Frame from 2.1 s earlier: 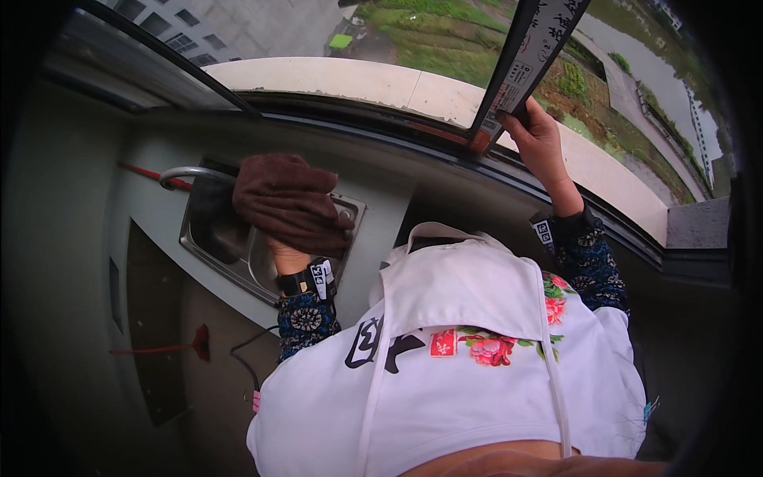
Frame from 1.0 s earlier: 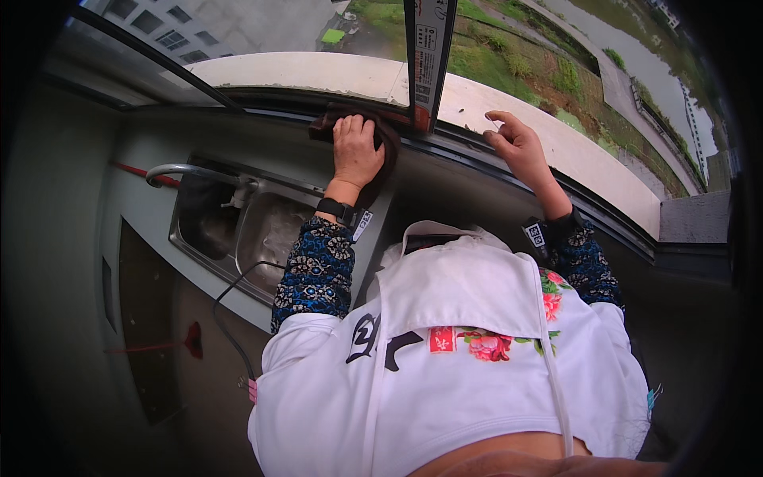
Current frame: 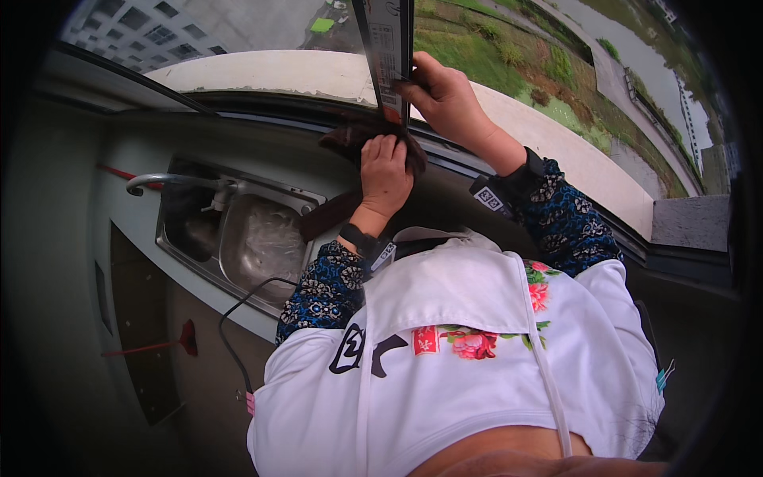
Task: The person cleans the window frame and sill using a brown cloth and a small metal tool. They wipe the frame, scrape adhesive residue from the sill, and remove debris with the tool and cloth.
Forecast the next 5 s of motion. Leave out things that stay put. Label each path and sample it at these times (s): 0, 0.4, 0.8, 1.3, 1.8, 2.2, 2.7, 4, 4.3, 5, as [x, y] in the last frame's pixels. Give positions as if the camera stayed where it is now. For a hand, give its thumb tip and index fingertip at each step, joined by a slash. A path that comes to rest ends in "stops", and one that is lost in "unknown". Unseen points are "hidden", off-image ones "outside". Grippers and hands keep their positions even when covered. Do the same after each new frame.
brown cloth: [364, 143] [434, 156] [499, 163] [423, 195] [544, 151] [477, 153] [499, 142] [408, 179] stops
small slim metal tool with brush tip: [449, 92] [431, 84] [562, 154] [617, 137] [691, 118] [591, 137] [402, 152] [351, 213] stops
left hand: [416, 166]/[412, 144] [480, 183]/[483, 165] [493, 162]/[508, 145] [412, 185]/[433, 171] [453, 196]/[471, 195] [427, 178]/[435, 156] [424, 181]/[429, 157] [358, 210]/[359, 215] stops
right hand: [395, 88]/[403, 73] [434, 98]/[433, 85] [553, 165]/[548, 160] [450, 194]/[436, 174] [669, 120]/[654, 91] [592, 111]/[580, 109] [392, 167]/[385, 170] [245, 85]/[242, 87] [264, 86]/[266, 90] [407, 109]/[403, 108]

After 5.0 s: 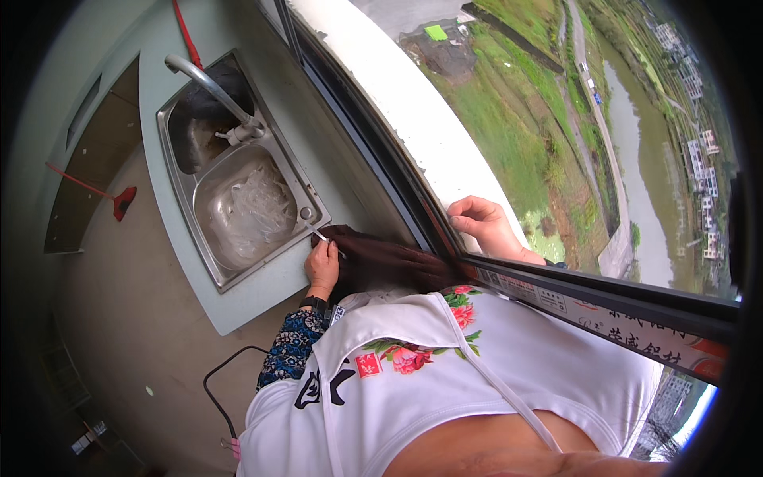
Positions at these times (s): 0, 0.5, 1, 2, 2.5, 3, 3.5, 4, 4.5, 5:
brown cloth: [387, 265] [387, 265] [387, 265] [387, 265] [387, 265] [387, 265] [406, 256] [364, 277] [331, 303] [356, 306]
small slim metal tool with brush tip: [327, 240] [321, 237] [321, 236] [320, 234] [322, 233] [321, 232] [323, 232] [245, 196] [347, 281] [413, 292]
left hand: [333, 243]/[329, 245] [332, 239]/[328, 243] [332, 240]/[328, 244] [330, 239]/[326, 241] [331, 238]/[328, 241] [331, 237]/[328, 239] [322, 223]/[327, 233] [241, 190]/[266, 182] [355, 268]/[367, 276] [358, 285]/[371, 280]
right hand: [453, 221]/[451, 217] [436, 137]/[419, 126] [434, 180]/[419, 167] [487, 272]/[475, 260] [446, 190]/[430, 183] [490, 248]/[475, 234] [488, 286]/[491, 265] [476, 324]/[488, 317] [353, 281]/[367, 256] [402, 290]/[399, 269]

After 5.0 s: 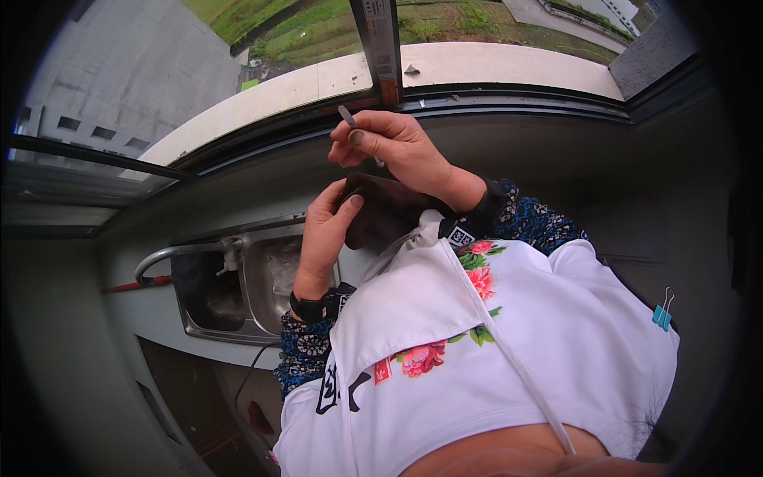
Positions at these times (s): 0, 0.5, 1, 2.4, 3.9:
brown cloth: [381, 209] [397, 210] [418, 173] [394, 140] [365, 151]
small slim metal tool with brush tip: [360, 135] [400, 166] [495, 95] [422, 110] [352, 122]
left hand: [359, 196]/[364, 184] [364, 221]/[366, 203] [323, 208]/[326, 203] [352, 119]/[335, 119] [344, 130]/[323, 117]
right hand: [351, 143]/[334, 140] [398, 185]/[397, 182] [478, 110]/[479, 110] [442, 117]/[431, 112] [377, 128]/[371, 125]

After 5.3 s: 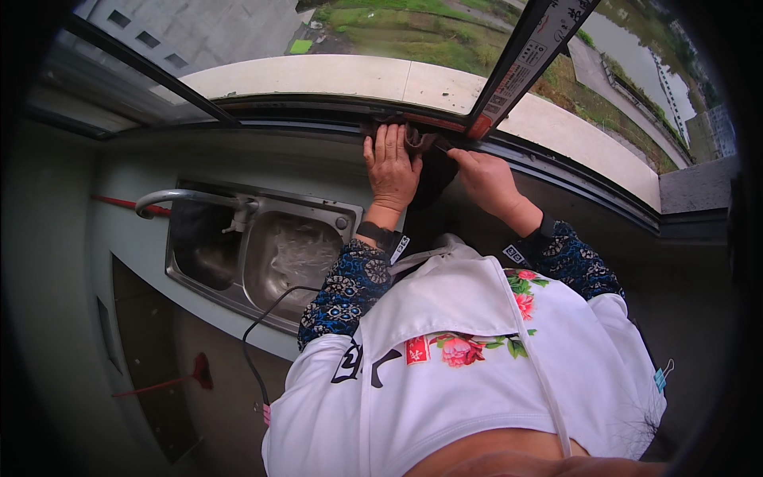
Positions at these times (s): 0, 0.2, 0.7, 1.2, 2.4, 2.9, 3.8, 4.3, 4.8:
brown cloth: [427, 161] [393, 149] [430, 143] [449, 175] [414, 169] [443, 164] [462, 165] [480, 204] [485, 163]
small slim metal tool with brush tip: [444, 149] [400, 138] [468, 152] [476, 195] [491, 136] [449, 177] hidden hidden [589, 203]
left hand: [417, 155]/[402, 126] [386, 143]/[364, 118] [460, 161]/[457, 138] [438, 155]/[452, 146] [374, 133]/[387, 128] [442, 122]/[456, 121] [448, 175]/[457, 165] [463, 166]/[479, 161] [456, 157]/[466, 132]
right hand: [463, 169]/[452, 154] [425, 157]/[417, 147] [480, 176]/[470, 164] [502, 216]/[493, 201] [497, 144]/[496, 127] [467, 188]/[455, 174] [499, 166]/[500, 162] [512, 175]/[505, 163] [594, 223]/[588, 206]

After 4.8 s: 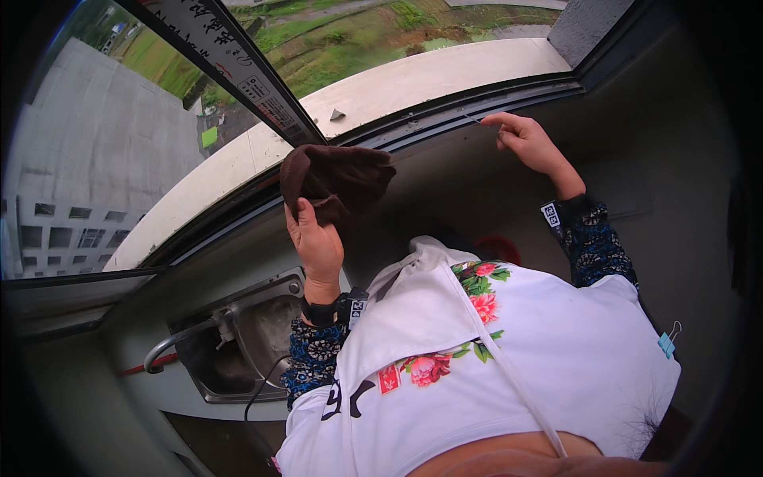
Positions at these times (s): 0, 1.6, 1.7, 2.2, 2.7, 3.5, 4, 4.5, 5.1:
brown cloth: [336, 179] [522, 100] [521, 94] [462, 66] [464, 100] [458, 118] stops
small slim metal tool with brush tip: [479, 122] hidden hidden [578, 117] [601, 107] [564, 80] [562, 86] [540, 61] [589, 121]
left hand: [306, 195]/[304, 166] [547, 60]/[547, 58] [535, 42]/[540, 44] outside [466, 47]/[465, 31] [450, 79]/[458, 56] stops
right hand: [498, 136]/[481, 125] [558, 194]/[558, 184] [558, 193]/[558, 184] [576, 126]/[572, 124] [595, 103]/[596, 101] [559, 86]/[562, 90] [554, 96]/[558, 94] [545, 69]/[544, 56] [585, 115]/[581, 118]

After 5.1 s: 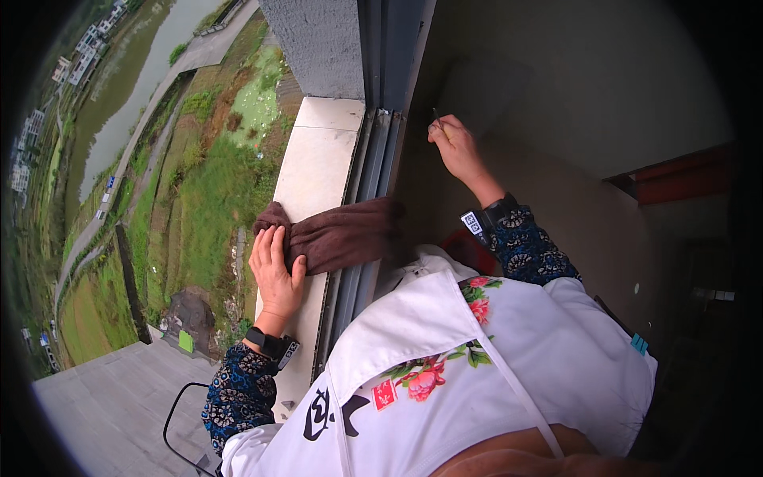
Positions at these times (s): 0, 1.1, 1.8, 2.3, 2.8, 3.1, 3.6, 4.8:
small slim metal tool with brush tip: [440, 124] [435, 143] hidden hidden [362, 177] [360, 148] [354, 140] [347, 150]
left hand: [301, 257]/[280, 227] [382, 133]/[384, 122] [256, 145]/[262, 116] [396, 207]/[401, 186] [353, 199]/[353, 197] [354, 176]/[354, 174] [351, 163]/[357, 145] [327, 171]/[335, 157]
right hand: [432, 125]/[429, 128] [425, 155]/[428, 162] [466, 196]/[467, 202] [403, 194]/[407, 191] [448, 144]/[445, 131] [453, 171]/[449, 167] [457, 177]/[454, 173] [452, 182]/[447, 182]

